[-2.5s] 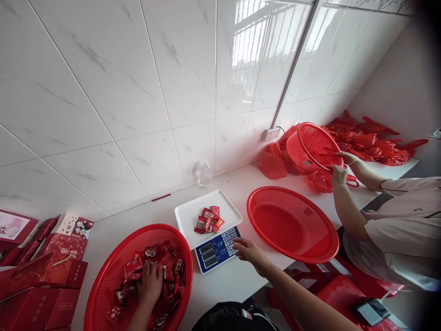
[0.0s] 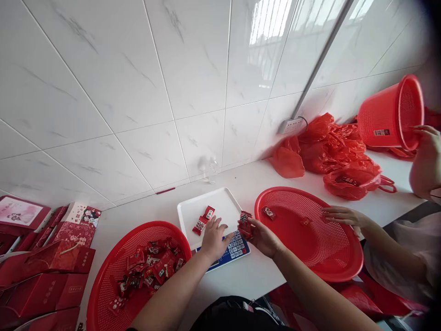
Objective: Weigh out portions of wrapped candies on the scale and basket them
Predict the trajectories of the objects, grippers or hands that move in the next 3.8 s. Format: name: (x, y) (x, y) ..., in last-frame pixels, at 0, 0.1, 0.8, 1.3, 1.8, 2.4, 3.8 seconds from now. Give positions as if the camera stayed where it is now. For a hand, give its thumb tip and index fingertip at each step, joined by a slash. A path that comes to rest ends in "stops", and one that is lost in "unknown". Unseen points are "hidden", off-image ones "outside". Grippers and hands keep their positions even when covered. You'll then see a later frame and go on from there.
small bunch of red wrapped candies: (245, 224) (259, 225) (263, 178) stops
pair of red wrapped candies: (203, 220) (207, 214) (207, 217) (235, 226) (271, 185) stops
few red and black wrapped candies: hidden hidden hidden hidden hidden (150, 272) (211, 222)
left hand: (230, 235)/(228, 228) (219, 228)/(215, 217) (205, 215)/(209, 212) (230, 226)/(229, 212) (157, 255)/(145, 247) (157, 277)/(154, 273) (166, 242)/(169, 238)
right hand: (247, 218)/(241, 221) (262, 217)/(255, 218) (240, 222)/(237, 220) (234, 215)/(231, 214) (251, 197)/(247, 194) (217, 254)/(214, 249) (216, 235)/(216, 228)

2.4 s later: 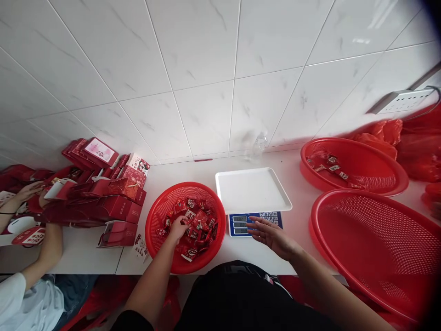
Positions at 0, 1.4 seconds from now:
few red and black wrapped candies: (187, 219) (251, 194)
left hand: (193, 223)/(190, 220) (205, 199)/(207, 197)
right hand: (255, 222)/(251, 217) (255, 207)/(255, 200)

